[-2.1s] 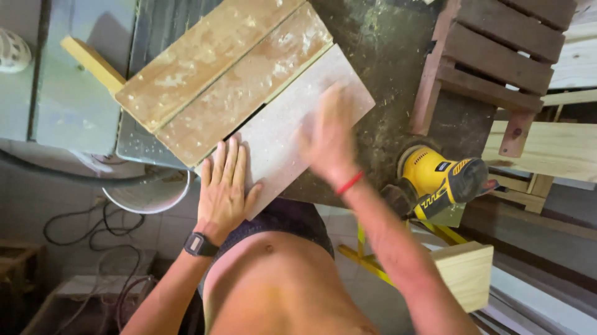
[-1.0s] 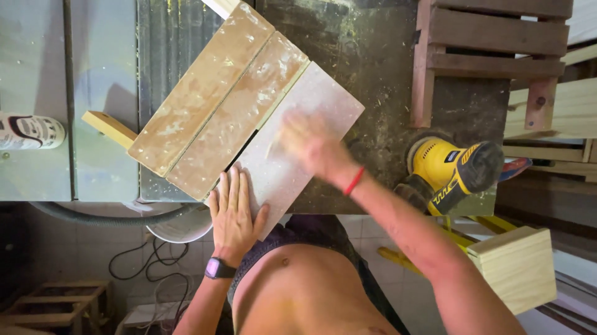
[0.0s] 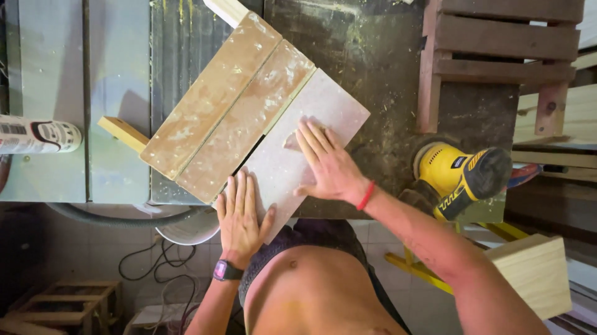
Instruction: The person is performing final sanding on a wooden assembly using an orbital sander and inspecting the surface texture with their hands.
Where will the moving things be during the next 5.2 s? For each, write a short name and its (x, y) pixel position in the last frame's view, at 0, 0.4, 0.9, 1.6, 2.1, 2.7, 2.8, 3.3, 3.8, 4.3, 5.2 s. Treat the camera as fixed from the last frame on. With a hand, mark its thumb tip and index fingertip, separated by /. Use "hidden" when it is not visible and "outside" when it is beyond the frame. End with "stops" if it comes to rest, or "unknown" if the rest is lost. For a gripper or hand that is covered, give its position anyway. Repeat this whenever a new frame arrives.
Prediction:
folded sandpaper disc: (304, 140) (288, 161) (341, 128) (265, 182) (250, 188) (239, 201) (247, 185) (239, 191) (232, 193) (228, 203) (224, 204)
left hand: (275, 209)/(250, 178) (276, 211)/(251, 178) (265, 212)/(252, 180) (161, 237)/(169, 215) (156, 242)/(164, 225) (162, 229)/(169, 214) (162, 228)/(168, 213) (160, 229)/(166, 215) (149, 229)/(155, 214) (138, 228)/(145, 212) (135, 228)/(144, 213)
right hand: (288, 180)/(296, 123) (283, 203)/(287, 143) (305, 170)/(321, 127) (268, 218)/(263, 175) (227, 237)/(225, 191) (228, 260)/(226, 208) (239, 239)/(237, 194) (236, 211)/(227, 195) (227, 204)/(219, 191) (225, 203)/(215, 193) (221, 201)/(214, 194)

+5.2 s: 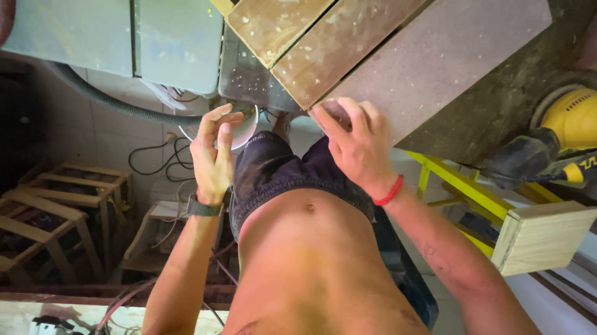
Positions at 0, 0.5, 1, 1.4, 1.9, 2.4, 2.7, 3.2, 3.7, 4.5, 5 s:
folded sandpaper disc: (336, 114) (336, 114) (331, 125) (329, 126) (355, 149) (384, 128) (378, 128) (412, 116) (374, 147) (363, 154) (401, 142)
left hand: (224, 125)/(231, 106) (225, 116)/(236, 99) (232, 100)/(245, 84) (245, 89)/(256, 73) (258, 80)/(270, 65) (279, 81)/(288, 69) (305, 99)/(310, 85) (384, 132)/(374, 137) (336, 61)/(322, 11) (324, 59)/(321, 16) (327, 59)/(323, 14)
right hand: (333, 109)/(324, 99) (341, 118)/(326, 102) (330, 138)/(315, 122) (328, 140)/(314, 123) (353, 153)/(341, 138) (389, 123)/(382, 112) (377, 133)/(363, 120) (402, 127)/(391, 112) (376, 154)/(356, 148) (370, 159)/(345, 154) (408, 142)/(386, 138)

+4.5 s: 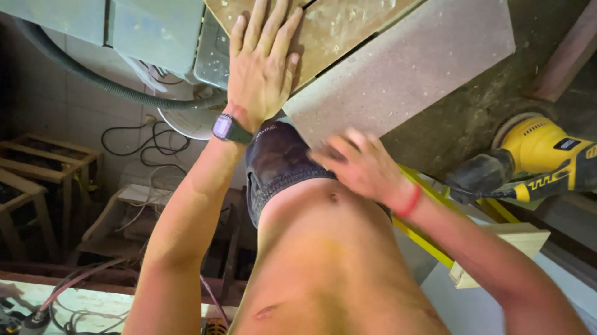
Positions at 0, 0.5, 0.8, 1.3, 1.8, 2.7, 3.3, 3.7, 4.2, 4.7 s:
folded sandpaper disc: (330, 152) (366, 144) (348, 160) (452, 100) (485, 82) (449, 55) (471, 18) (453, 22) outside (502, 5)
left hand: (297, 53)/(298, 9) (300, 52)/(300, 8) (304, 52)/(301, 6) (310, 52)/(301, 3) (321, 54)/(312, 4) (311, 53)/(304, 7) (312, 52)/(304, 7) (310, 53)/(303, 8) (312, 51)/(306, 8) (309, 55)/(303, 9)
right hand: (336, 158)/(312, 151) (373, 145)/(353, 139) (359, 166)/(337, 156) (427, 111)/(436, 123) (483, 82)/(469, 92) (406, 78)/(445, 35) (393, 49)/(464, 2) (382, 51)/(448, 2) outside (419, 33)/outside

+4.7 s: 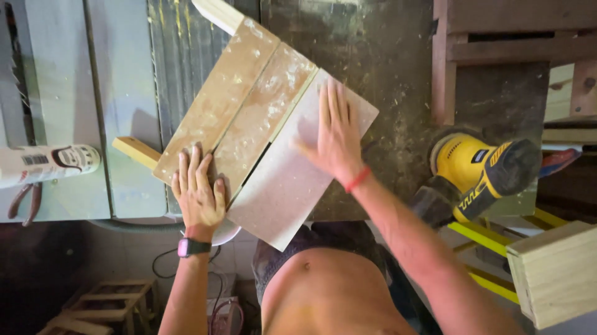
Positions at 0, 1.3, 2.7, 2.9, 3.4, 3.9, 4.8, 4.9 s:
folded sandpaper disc: (336, 97) (342, 82) (345, 77) (347, 98) (342, 81) (321, 117) (352, 90) (350, 87)
right hand: (294, 133)/(323, 82) (300, 133)/(323, 72) (293, 129)/(325, 67) (300, 146)/(326, 83) (289, 126)/(322, 70) (277, 147)/(308, 92) (309, 127)/(340, 73) (307, 126)/(340, 71)

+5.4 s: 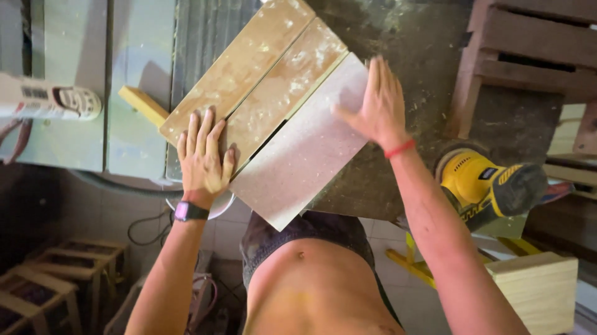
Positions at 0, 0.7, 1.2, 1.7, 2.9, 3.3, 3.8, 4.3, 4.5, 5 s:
folded sandpaper disc: (378, 76) (271, 178) (282, 176) (326, 198) (377, 225) (355, 225) (336, 215) (376, 216) (410, 221) (509, 175)
left hand: (234, 149)/(223, 121) (230, 151)/(221, 121) (230, 152)/(221, 121) (317, 168)/(307, 123) (371, 145)/(371, 98) (346, 156)/(349, 113) (307, 220)/(305, 183) (281, 221)/(233, 196) (275, 207)/(240, 195) (266, 207)/(266, 201)
right hand: (331, 110)/(371, 60) (256, 215)/(256, 170) (270, 204)/(267, 168) (321, 213)/(304, 198) (393, 235)/(374, 219) (373, 236)/(349, 219) (355, 225)/(330, 209) (394, 226)/(372, 207) (429, 231)/(409, 211) (511, 190)/(523, 154)

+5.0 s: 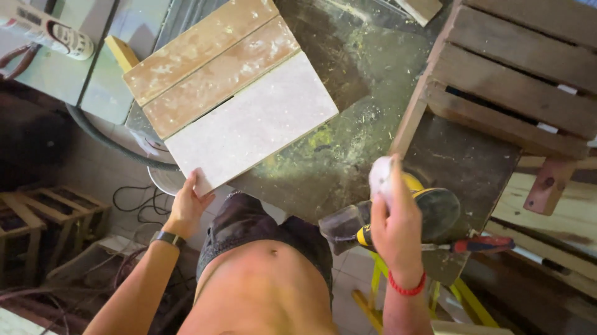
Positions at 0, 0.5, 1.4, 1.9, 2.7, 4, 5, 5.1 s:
wooden slatted panel assembly: (227, 84) (225, 80) (244, 54) (248, 56) (236, 94) (236, 95) (226, 99) (225, 97)
folded sandpaper disc: (382, 179) (383, 134) (312, 160) (313, 163) (323, 142) (314, 142) (303, 143) (303, 143)
left hand: (192, 173)/(200, 173) (182, 162)/(198, 178) (178, 158)/(199, 178) (179, 164)/(199, 181) (172, 184)/(196, 186) (184, 186)/(199, 183) stops
right hand: (382, 195)/(395, 160) (388, 145)/(410, 107) (319, 117)/(340, 99) (318, 115)/(336, 104) (303, 138)/(321, 119) (297, 139)/(316, 121) (209, 167)/(220, 132) (191, 192)/(192, 153)

